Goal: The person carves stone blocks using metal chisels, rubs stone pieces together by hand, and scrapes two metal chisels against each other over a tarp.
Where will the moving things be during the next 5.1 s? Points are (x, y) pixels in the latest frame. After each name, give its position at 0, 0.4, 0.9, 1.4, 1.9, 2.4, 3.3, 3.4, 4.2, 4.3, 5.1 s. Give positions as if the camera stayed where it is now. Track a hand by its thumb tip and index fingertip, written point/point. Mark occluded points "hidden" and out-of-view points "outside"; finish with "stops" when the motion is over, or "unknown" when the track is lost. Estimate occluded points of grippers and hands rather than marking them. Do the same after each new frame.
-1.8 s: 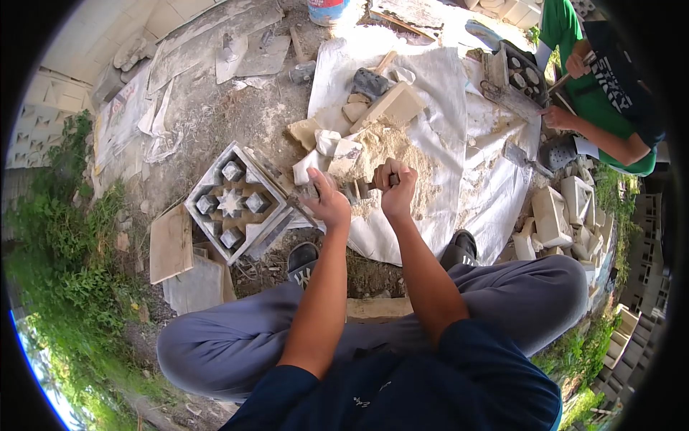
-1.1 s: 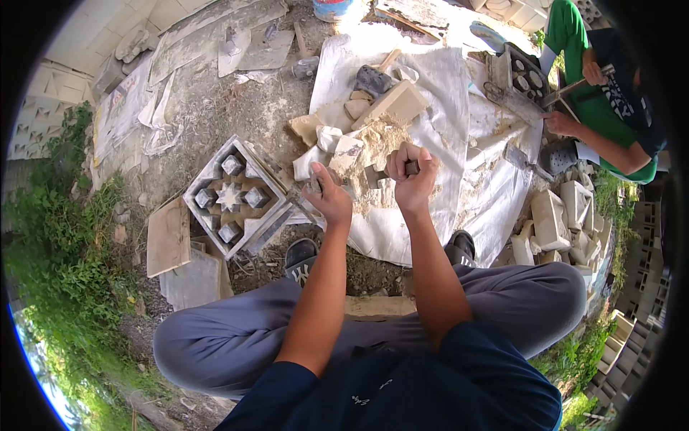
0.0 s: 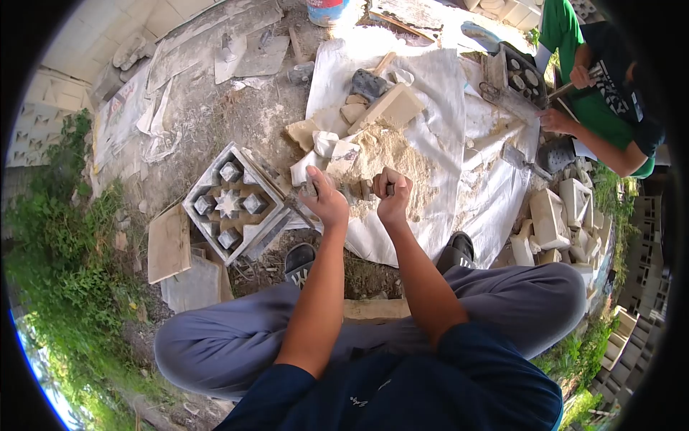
grey flat-bladed metal chisel: (344, 191) (341, 192) (340, 192) (343, 195) (343, 193) (348, 198) (338, 205) (332, 200) (327, 201) (346, 206) (351, 201)
dark flat-bladed metal chisel: (372, 189) (372, 185) (366, 191) (371, 191) (380, 189) (391, 194) (393, 199) (405, 193) (394, 205) (406, 204) (407, 196)
left hand: (311, 166)/(323, 185) (310, 168)/(321, 181) (305, 170)/(316, 188) (306, 173)/(320, 183) (308, 172)/(308, 168) (340, 187)/(326, 175) (345, 193)/(333, 177) (348, 190)/(330, 168) (337, 184)/(323, 175) (350, 196)/(342, 179) (364, 184)/(354, 171)
right hand: (406, 177)/(387, 193) (399, 168)/(385, 188) (393, 175)/(379, 195) (404, 165)/(390, 189) (409, 163)/(395, 186) (413, 168)/(401, 191) (407, 182)/(402, 207) (415, 173)/(410, 204) (401, 177)/(399, 202) (421, 172)/(414, 200) (409, 172)/(411, 195)

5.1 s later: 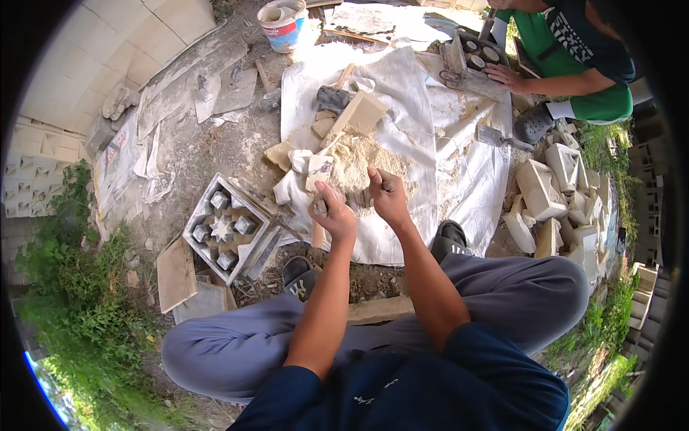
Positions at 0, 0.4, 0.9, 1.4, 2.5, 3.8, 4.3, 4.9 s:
grey flat-bladed metal chisel: (322, 206) (324, 198) (322, 179) (331, 164) (312, 204) (324, 199) (327, 198) (334, 200)
dark flat-bladed metal chisel: (372, 192) (378, 183) (380, 163) (372, 138) (372, 206) (370, 198) (377, 200) (386, 199)
left hand: (332, 189)/(319, 178) (328, 178)/(326, 178) (325, 161)/(318, 161) (332, 144)/(343, 158) (280, 204)/(292, 187) (293, 195)/(317, 203) (305, 194)/(324, 211) (314, 195)/(331, 210)
right hand: (369, 169)/(376, 190) (375, 162)/(382, 182) (363, 147)/(374, 165) (360, 122)/(369, 142) (386, 174)/(385, 199) (386, 167)/(380, 190) (392, 174)/(388, 194) (397, 173)/(394, 198)

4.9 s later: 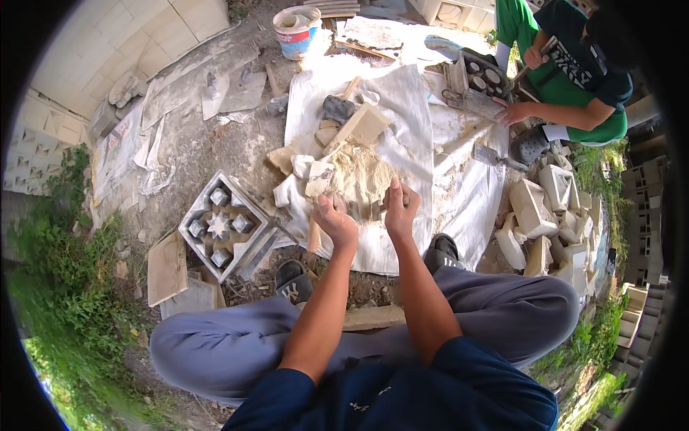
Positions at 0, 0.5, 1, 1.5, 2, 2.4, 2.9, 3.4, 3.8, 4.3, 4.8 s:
grey flat-bladed metal chisel: (337, 203) (346, 217) (318, 207) (345, 234) (349, 225) (344, 191) (342, 177) (340, 180) (339, 189) (339, 196) (341, 195)
dark flat-bladed metal chisel: (386, 206) (390, 209) (383, 220) (382, 237) (390, 202) (387, 192) (367, 160) (362, 160) (367, 173) (388, 182) (375, 191)
left hand: (319, 195)/(333, 213) (305, 182)/(327, 199) (312, 186)/(328, 205) (332, 252)/(330, 239) (349, 252)/(355, 256) (343, 217)/(343, 225) (344, 203)/(345, 211) (345, 206)/(342, 210) (344, 217)/(341, 216) (343, 227)/(340, 228) (343, 229)/(337, 220)
right hand: (398, 181)/(393, 205) (398, 184)/(392, 202) (377, 219)/(383, 224) (383, 269)/(389, 246) (393, 228)/(396, 233) (390, 207)/(394, 219) (373, 176)/(377, 189) (370, 171)/(377, 182) (375, 182)/(384, 198) (392, 196)/(393, 211) (380, 207)/(385, 214)

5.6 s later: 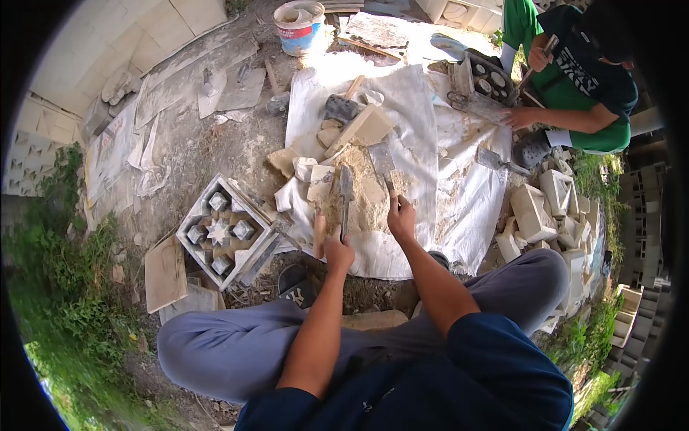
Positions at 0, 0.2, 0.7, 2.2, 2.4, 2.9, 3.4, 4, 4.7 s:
grey flat-bladed metal chisel: (346, 200) (345, 200) (346, 198) (346, 202) (354, 198) (353, 189) (353, 183) (355, 187) (353, 194)
dark flat-bladed metal chisel: (385, 176) (386, 193) (382, 200) (401, 205) (398, 195) (385, 187) (377, 178) (375, 182) (379, 173)
left hand: (346, 236)/(337, 225) (347, 235)/(339, 224) (350, 236)/(341, 227) (349, 236)/(341, 228) (352, 232)/(347, 229) (348, 221)/(349, 232) (357, 217)/(356, 226) (357, 222)/(355, 230) (360, 224)/(354, 233)
right hand: (393, 193)/(393, 205) (392, 206)/(396, 216) (387, 210)/(391, 220) (396, 231)/(398, 236) (402, 221)/(404, 225) (391, 204)/(391, 228) (384, 200)/(380, 222) (385, 202)/(382, 226) (387, 192)/(385, 215)

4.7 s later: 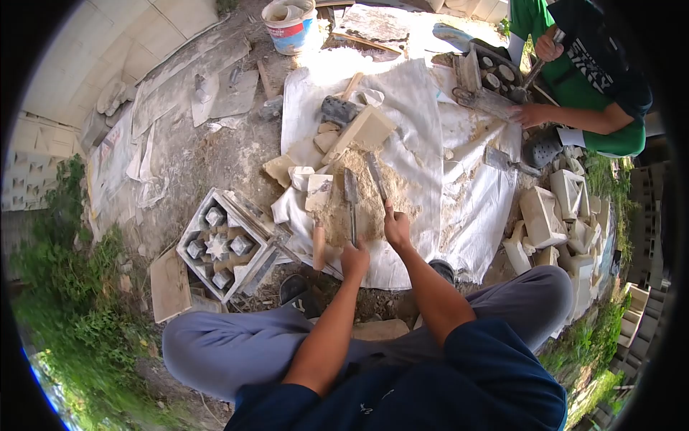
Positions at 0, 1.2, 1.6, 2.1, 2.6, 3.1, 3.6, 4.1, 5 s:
grey flat-bladed metal chisel: (352, 204) (351, 220) (347, 218) (357, 212) (361, 211) (358, 212) stops
dark flat-bladed metal chisel: (379, 181) (380, 211) (392, 194) (397, 191) (388, 189) (399, 185) (387, 178) (389, 175) (380, 174)
left hand: (359, 236)/(355, 244) (357, 257)/(353, 261) (351, 253)/(350, 262) (359, 250)/(361, 262) (361, 245)/(360, 254) (355, 245)/(357, 255) stops
right hand: (387, 202)/(387, 224) (389, 227)/(389, 249) (397, 219)/(390, 243) (402, 215)/(397, 240) (395, 202)/(398, 225) (402, 206)/(401, 230) (394, 199)/(394, 220) (395, 195)/(397, 216) (390, 189)/(388, 212)

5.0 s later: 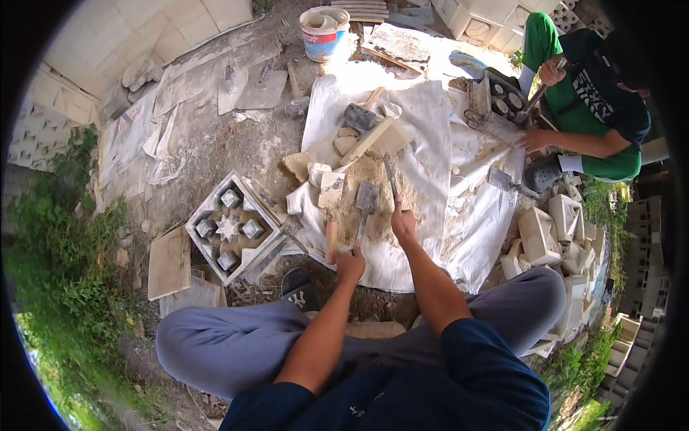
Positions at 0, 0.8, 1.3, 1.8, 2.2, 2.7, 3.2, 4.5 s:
grey flat-bladed metal chisel: (364, 212) (364, 213) (364, 213) (364, 212) (364, 212) (364, 207) (365, 206) (347, 216)
dark flat-bladed metal chisel: (392, 180) (400, 167) (398, 171) (414, 146) (408, 154) (423, 108) (403, 114) (408, 191)
beige stone block piece: (393, 139) (393, 139) (393, 139) (401, 133) (399, 130) (404, 128) (394, 137) (397, 146)
right hand: (400, 195)/(395, 217) (402, 188)/(398, 213) (402, 193)/(397, 213) (415, 169)/(405, 194) (411, 178)/(407, 205) (409, 134)/(419, 135) (400, 137)/(413, 124) (391, 205)/(391, 210)

